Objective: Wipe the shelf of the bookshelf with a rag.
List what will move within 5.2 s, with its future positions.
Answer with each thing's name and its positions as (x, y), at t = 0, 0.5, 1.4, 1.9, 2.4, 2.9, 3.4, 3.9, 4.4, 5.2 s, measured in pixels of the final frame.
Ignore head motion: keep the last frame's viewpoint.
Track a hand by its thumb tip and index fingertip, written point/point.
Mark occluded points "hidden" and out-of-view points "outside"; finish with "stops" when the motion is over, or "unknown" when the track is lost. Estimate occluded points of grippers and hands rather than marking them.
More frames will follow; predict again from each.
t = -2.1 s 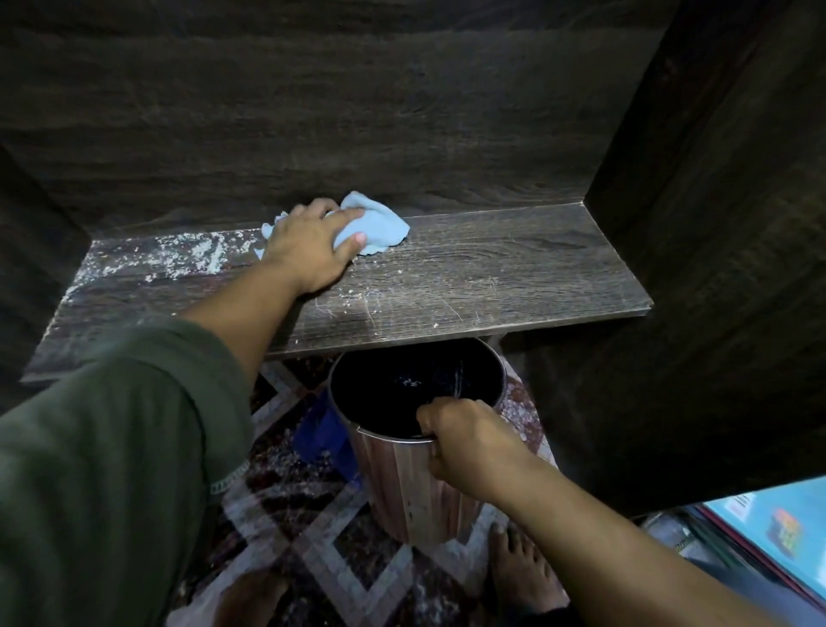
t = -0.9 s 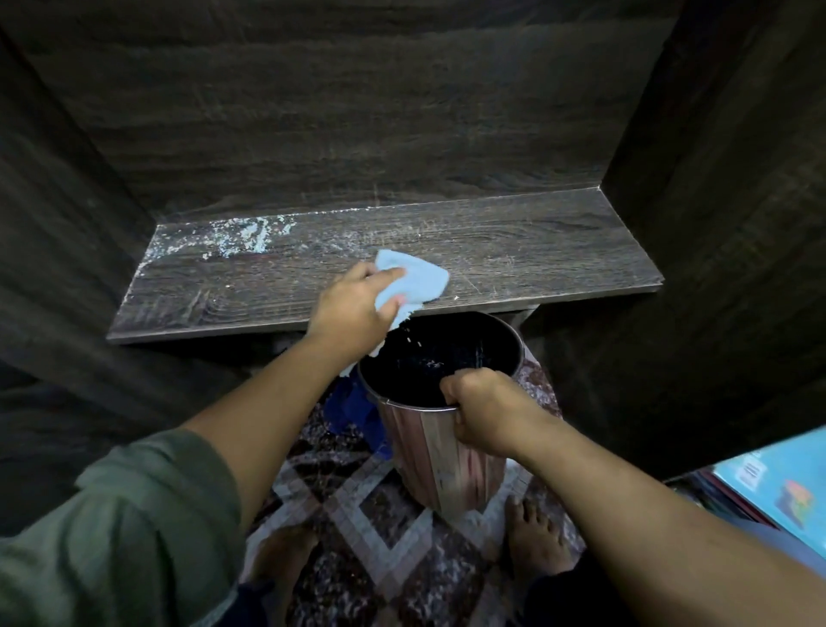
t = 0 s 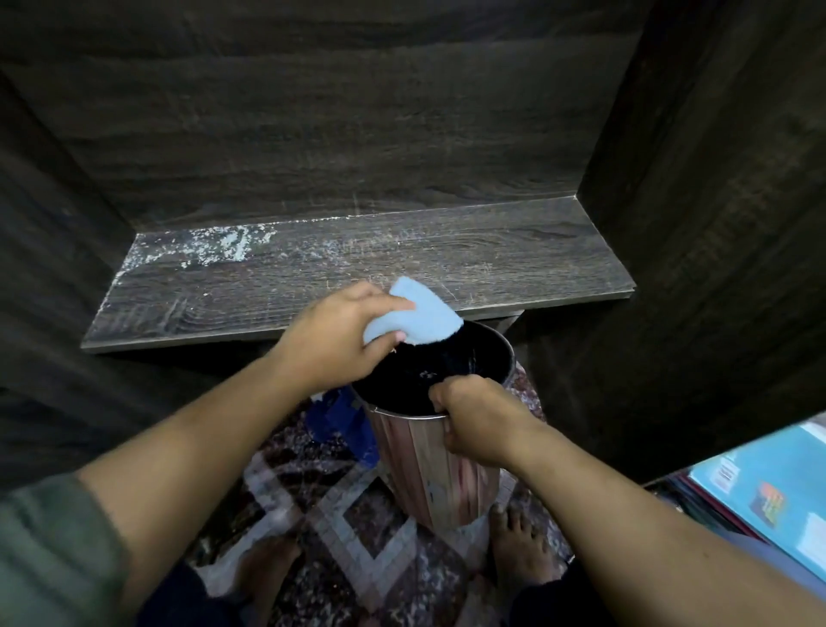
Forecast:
light blue rag: (416, 315) (365, 292) (142, 283) (204, 286) (153, 270) (240, 258) (169, 273) (262, 244) (310, 266) (362, 272)
wood-patterned waste bin: (432, 416) (408, 419) (375, 422) (378, 423) (377, 422) (375, 426) (381, 426) (384, 425) (396, 421) (405, 417)
left hand: (400, 332)/(411, 303) (363, 308)/(353, 278) (152, 291)/(119, 273) (198, 283)/(200, 264) (176, 266)/(134, 248) (235, 255)/(221, 230) (183, 273)/(161, 257) (262, 254)/(252, 225) (316, 267)/(310, 248) (358, 278)/(371, 268)
right hand: (453, 425)/(442, 416) (429, 422)/(412, 414) (383, 423)/(376, 410) (387, 431)/(377, 423) (389, 430)/(392, 421) (384, 439)/(386, 425) (389, 442)/(389, 426) (397, 435)/(394, 419) (409, 435)/(409, 420) (418, 434)/(416, 418)

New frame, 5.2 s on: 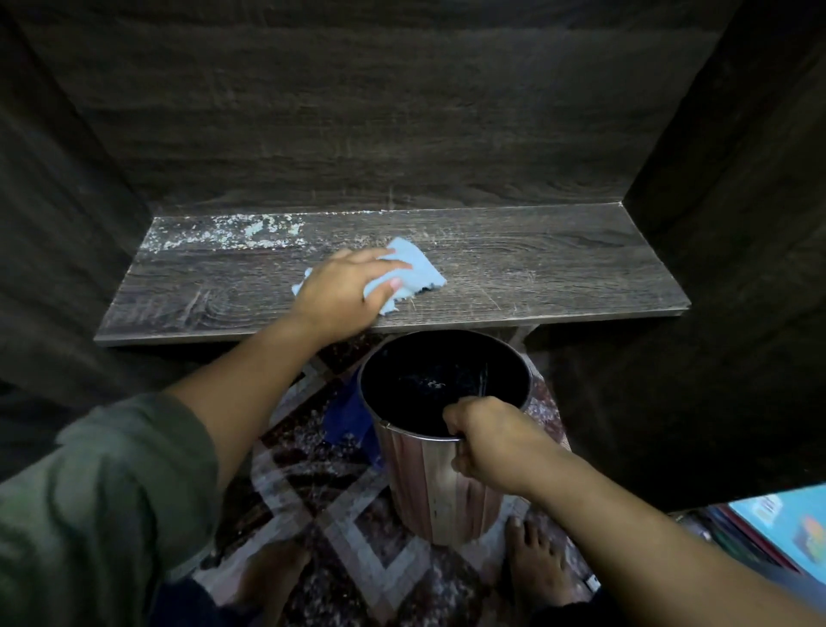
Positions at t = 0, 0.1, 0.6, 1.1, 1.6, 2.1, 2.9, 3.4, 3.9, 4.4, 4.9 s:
light blue rag: (400, 273) (417, 296) (374, 246) (433, 311) (432, 312) (451, 282) (249, 234) (151, 225) (308, 263) (153, 227) (308, 250)
wood-patterned waste bin: (443, 433) (442, 433) (453, 435) (458, 439) (457, 437) (476, 433) (430, 424) (429, 417) (430, 416) (434, 419) (427, 425)
left hand: (397, 280)/(408, 268) (412, 301)/(424, 293) (381, 251)/(371, 232) (421, 310)/(432, 289) (429, 313)/(433, 290) (449, 299)/(456, 270) (249, 241)/(234, 223) (160, 243)/(144, 217) (309, 269)/(297, 254) (167, 247)/(155, 223) (311, 254)/(299, 250)
right hand: (455, 451)/(457, 435) (455, 452)/(456, 438) (470, 452)/(478, 445) (477, 453)/(475, 449) (479, 441)/(470, 436) (494, 438)/(483, 434) (451, 419)/(436, 417) (449, 433)/(435, 419) (444, 422)/(431, 413) (444, 431)/(436, 415) (437, 441)/(430, 421)

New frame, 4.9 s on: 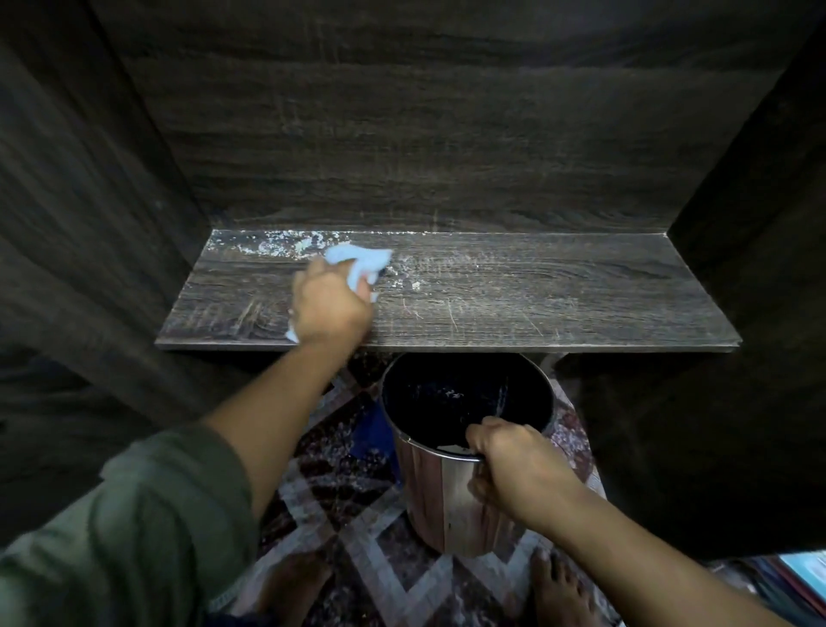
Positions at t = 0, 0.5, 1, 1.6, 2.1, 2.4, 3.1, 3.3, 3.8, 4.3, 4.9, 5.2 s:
light blue rag: (355, 268) (296, 250) (436, 237) (489, 350) (434, 276) (492, 287) (493, 326) (448, 309) (210, 226) (288, 256) (279, 248) (427, 264)
wood-patterned waste bin: (465, 447) (482, 448) (491, 446) (500, 455) (506, 452) (521, 452) (517, 455) (512, 453) (481, 450) (475, 454) (483, 453) (496, 456)
left hand: (358, 272)/(346, 267) (304, 252)/(287, 245) (435, 243)/(437, 226) (483, 345)/(485, 343) (440, 274)/(429, 263) (490, 289)/(490, 277) (494, 329)/(488, 315) (444, 307)/(440, 296) (231, 243)/(194, 218) (303, 252)/(278, 251) (292, 252)/(279, 239) (424, 274)/(429, 256)
right hand: (475, 465)/(468, 444) (494, 466)/(487, 444) (506, 467)/(498, 448) (518, 477)/(508, 452) (524, 467)/(514, 448) (541, 465)/(529, 451) (544, 462)/(526, 446) (535, 457)/(516, 443) (497, 455)/(492, 445) (489, 472)/(490, 456) (497, 473)/(503, 455) (507, 468)/(510, 456)

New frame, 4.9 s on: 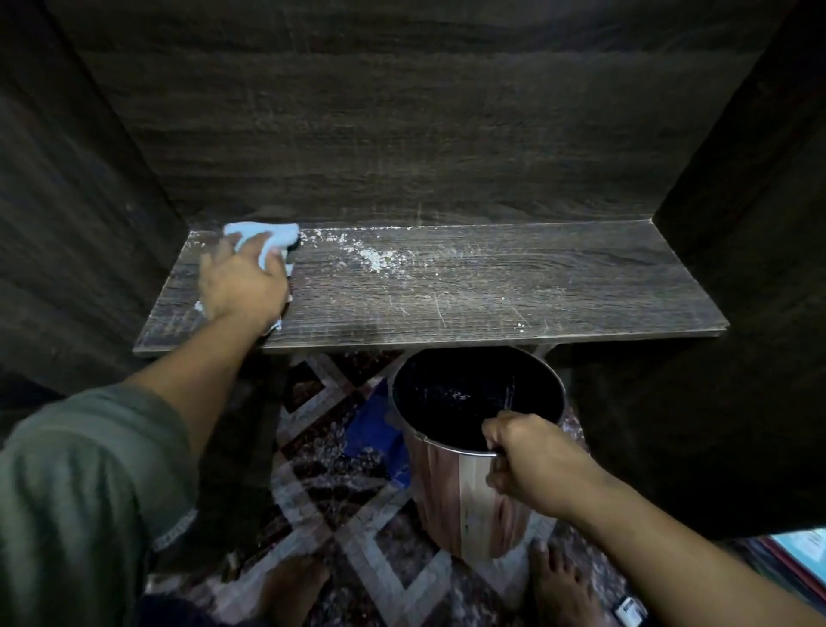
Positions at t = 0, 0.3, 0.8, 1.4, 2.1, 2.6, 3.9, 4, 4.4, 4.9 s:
light blue rag: (259, 248) (412, 258) (437, 246) (516, 354) (523, 321) (432, 224) (409, 222) (417, 231) (462, 279) (445, 234)
wood-patterned waste bin: (475, 449) (489, 451) (507, 445) (524, 460) (539, 458) (525, 454) (504, 449) (508, 449) (508, 457) (513, 444)
left hand: (273, 251)/(259, 238) (409, 270)/(414, 250) (442, 260)/(442, 240) (501, 353)/(520, 342) (514, 334)/(523, 316) (426, 243)/(430, 221) (389, 239)/(405, 207) (405, 245)/(413, 214) (459, 280)/(474, 262) (453, 247)/(446, 215)
right hand: (490, 468)/(495, 450) (500, 463)/(502, 451) (519, 461)/(525, 448) (538, 478)/(549, 463) (554, 478)/(574, 467) (543, 464)/(545, 454) (523, 468)/(531, 453) (526, 466)/(531, 453) (523, 474)/(522, 457) (525, 462)/(518, 442)

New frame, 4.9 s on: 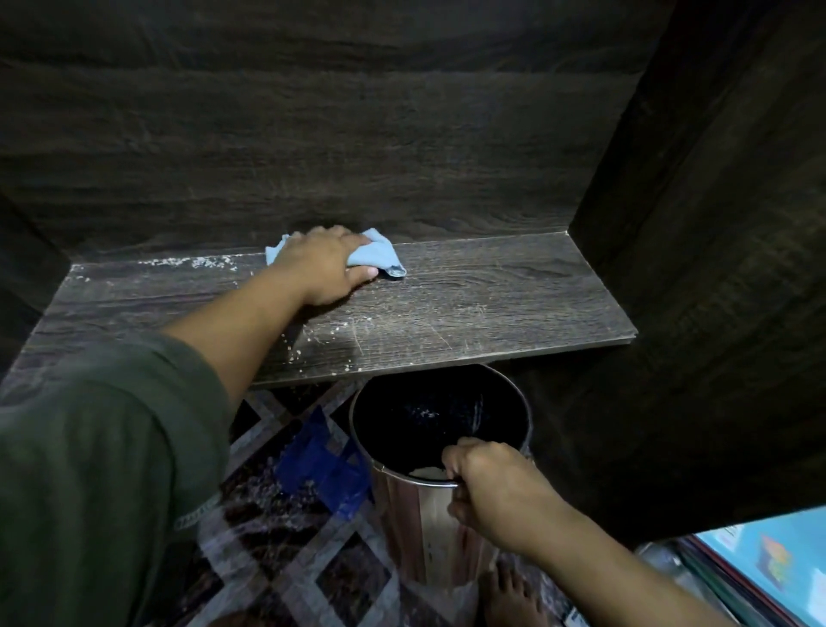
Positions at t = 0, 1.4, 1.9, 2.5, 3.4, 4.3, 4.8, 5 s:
light blue rag: (365, 255) (445, 380) (417, 329) (394, 343) (57, 244) (138, 261) (146, 232) (94, 264)
wood-patterned waste bin: (439, 473) (458, 482) (457, 479) (440, 485) (397, 479) (402, 482) (389, 475) (398, 479)
left hand: (373, 268)/(366, 235) (452, 381)/(453, 354) (414, 350)/(402, 317) (384, 369)/(375, 330) (87, 290)/(72, 235) (155, 261)/(106, 250) (160, 240)/(122, 231) (110, 265)/(63, 260)
right hand: (452, 491)/(444, 471) (471, 495)/(466, 484) (478, 492)/(479, 481) (461, 484)/(449, 481) (412, 485)/(422, 479) (418, 493)/(427, 484) (403, 493)/(408, 474) (412, 498)/(425, 483)

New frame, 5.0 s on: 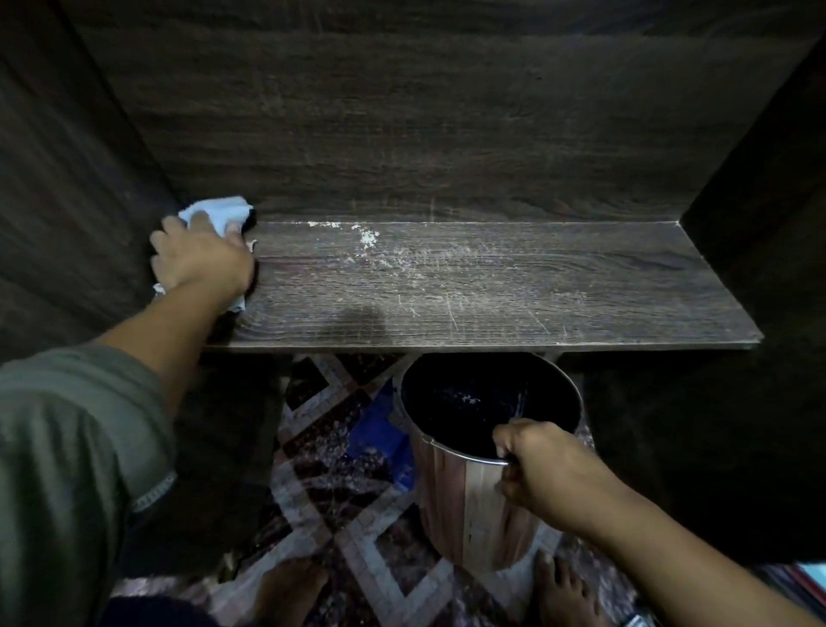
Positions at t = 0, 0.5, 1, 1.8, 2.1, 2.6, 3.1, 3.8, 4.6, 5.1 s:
light blue rag: (214, 222) (344, 222) (362, 185) (375, 212) (410, 237) (485, 290) (506, 303) (516, 331) (338, 271) (199, 269)
wood-patterned waste bin: (487, 456) (486, 458) (498, 456) (505, 455) (511, 460) (515, 463) (526, 471) (534, 479) (502, 467) (488, 473)
left hand: (229, 224)/(189, 217) (352, 227)/(329, 220) (347, 198)/(348, 176) (376, 214)/(373, 199) (401, 222)/(407, 215) (480, 268)/(490, 266) (492, 280)/(488, 280) (499, 358)/(505, 310) (345, 291)/(317, 237) (232, 269)/(186, 270)
right hand: (498, 477)/(518, 464) (498, 478)/(506, 462) (509, 476)/(517, 458) (518, 473)/(524, 456) (521, 475)/(527, 459) (526, 484)/(531, 467) (546, 487)/(550, 475) (558, 487)/(569, 487) (520, 477)/(516, 462) (497, 483)/(504, 466)

